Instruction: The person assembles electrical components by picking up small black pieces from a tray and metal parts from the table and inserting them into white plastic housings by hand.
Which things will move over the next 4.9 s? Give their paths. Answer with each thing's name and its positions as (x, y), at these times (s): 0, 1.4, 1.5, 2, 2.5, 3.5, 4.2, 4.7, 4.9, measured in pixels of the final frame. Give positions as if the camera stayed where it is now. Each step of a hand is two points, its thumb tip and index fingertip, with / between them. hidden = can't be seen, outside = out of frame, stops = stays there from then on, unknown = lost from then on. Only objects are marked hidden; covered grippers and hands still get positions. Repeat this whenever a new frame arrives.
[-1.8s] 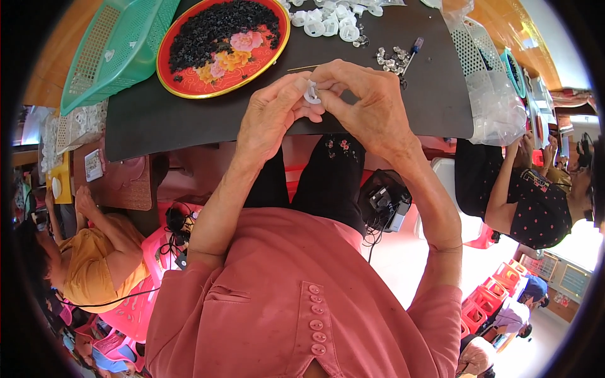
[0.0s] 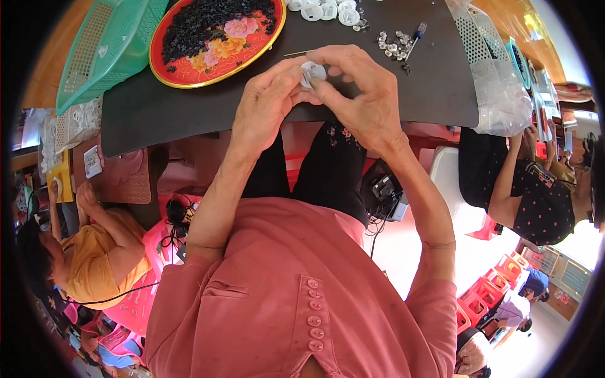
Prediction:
left hand: (296, 69)/(320, 61) (299, 70)/(318, 59) (298, 69)/(317, 58) (299, 68)/(319, 60) (301, 71)/(313, 60) (299, 73)/(316, 63) (298, 71)/(317, 67) (284, 65)/(310, 64) (283, 64)/(309, 65)
right hand: (323, 77)/(317, 57) (317, 79)/(314, 62) (317, 78)/(315, 62) (318, 81)/(314, 62) (315, 78)/(314, 63) (330, 80)/(327, 66) (324, 83)/(324, 71) (309, 88)/(305, 68) (310, 93)/(306, 70)

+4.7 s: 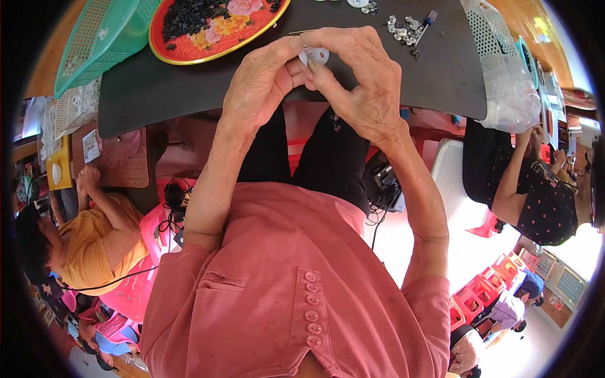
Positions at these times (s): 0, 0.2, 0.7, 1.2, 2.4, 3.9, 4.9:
white round plastic housing: (314, 57) (312, 57) (316, 57) (315, 56) (317, 62) (314, 58) (321, 70)
left hand: (289, 40)/(316, 42) (287, 40)/(315, 42) (296, 39)/(321, 39) (297, 40)/(319, 42) (307, 43)/(324, 43) (299, 40)/(319, 42) (305, 55)/(326, 56)
right hand: (314, 65)/(311, 42) (316, 70)/(311, 45) (322, 66)/(317, 44) (330, 64)/(325, 40) (341, 63)/(325, 48) (328, 71)/(311, 48) (338, 70)/(337, 56)

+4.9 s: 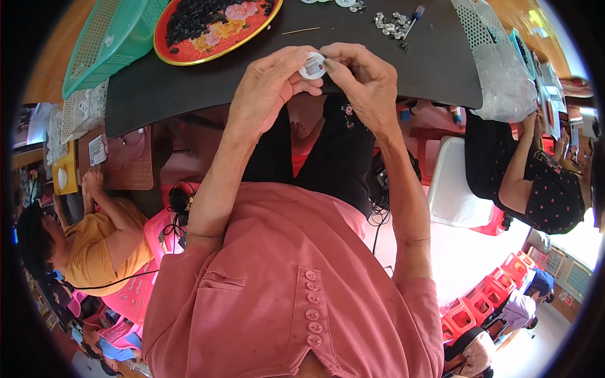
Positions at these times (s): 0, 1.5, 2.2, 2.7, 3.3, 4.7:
left hand: (296, 51)/(318, 52) (300, 52)/(317, 51) (311, 55)/(323, 58) (312, 57)/(324, 60) (306, 53)/(321, 56) (302, 48)/(319, 57)
right hand: (329, 64)/(327, 52) outside (254, 7)/(247, 4) (252, 18)/(247, 16) (256, 11)/(258, 8) (255, 18)/(252, 16)

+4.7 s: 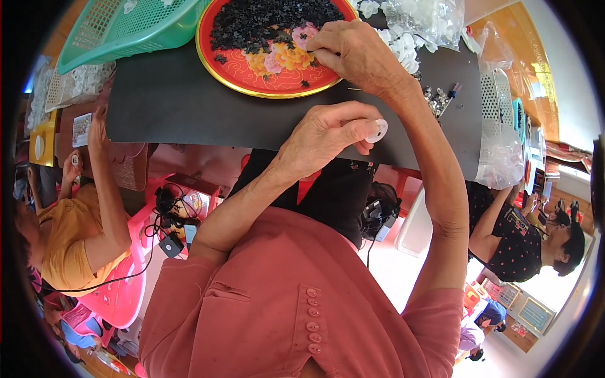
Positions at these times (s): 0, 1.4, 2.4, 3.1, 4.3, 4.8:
white round plastic housing: (376, 130) (362, 108) (357, 106) (361, 107) (365, 113) (366, 119)
small black plastic piece: (310, 50) (367, 102) (361, 99) (361, 101) (368, 110) (367, 117)
left hand: (375, 124)/(379, 130) (350, 93)/(363, 91) (343, 89)/(359, 95) (345, 90)/(363, 96) (358, 98)/(372, 105) (359, 109)/(374, 110)
right hand: (320, 53)/(316, 47) (381, 112)/(376, 102) (367, 106)/(371, 101) (375, 115)/(373, 103) (382, 125)/(378, 108) (375, 136)/(375, 121)

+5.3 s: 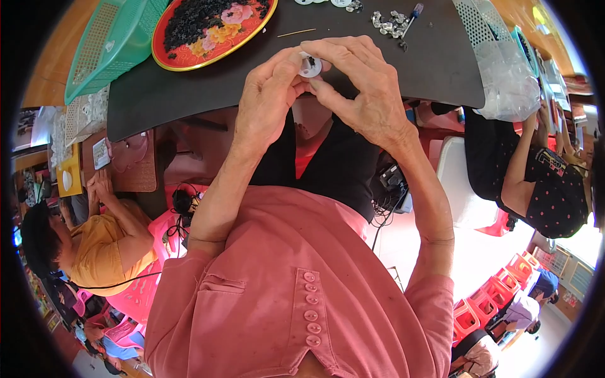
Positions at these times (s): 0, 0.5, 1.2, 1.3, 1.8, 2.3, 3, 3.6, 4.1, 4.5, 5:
white round plastic housing: (310, 65) (319, 76) (327, 81) (325, 79) (310, 62) (315, 65) (288, 64) hidden hidden hidden hidden
small black plastic piece: (311, 61) (320, 72) (329, 79) (327, 76) (310, 59) (315, 62) (289, 61) hidden hidden hidden hidden
white round plastic housing: (341, 1) (341, 1) (341, 1) (341, 1) (341, 1) (341, 1) (341, 1) (341, 1) (341, 1) (342, 1) (320, 46)
left hand: (293, 55)/(318, 53) (303, 63)/(325, 62) (311, 65)/(334, 70) (310, 65)/(333, 67) (298, 54)/(319, 49) (303, 53)/(322, 51) (275, 55)/(297, 52) (113, 19)/(119, 13) (292, 69)/(301, 62) (321, 79)/(330, 67) (302, 39)/(316, 33)
right hand: (324, 75)/(315, 49) (324, 86)/(312, 57) (331, 88)/(324, 66) (330, 88)/(323, 64) (329, 88)/(320, 59) (332, 90)/(321, 64) (332, 58)/(325, 48) (320, 51)/(312, 43) (339, 21)/(335, 6) (346, 0)/outside (324, 47)/(322, 40)

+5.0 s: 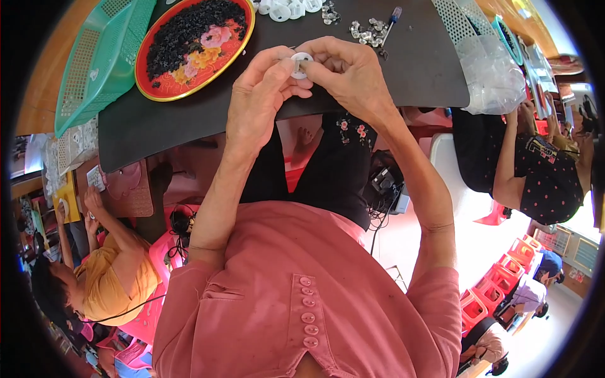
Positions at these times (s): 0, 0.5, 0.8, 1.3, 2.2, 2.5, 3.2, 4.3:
white round plastic housing: (302, 65) (311, 71) (312, 71) (308, 73) stops
small metal contact part: hidden hidden hidden hidden (373, 42) (374, 51) (365, 62) (354, 72)
left hand: (283, 60)/(296, 52) (289, 64)/(304, 59) (291, 65)/(306, 58) (287, 65)/(301, 59) (288, 69)/(304, 62) stops
right hand: (305, 66)/(303, 58) (325, 68)/(315, 61) (325, 68)/(318, 60) (323, 71)/(318, 63) (383, 46)/(382, 36) (381, 57)/(379, 46) (378, 57)/(368, 50) (357, 74)/(356, 67)

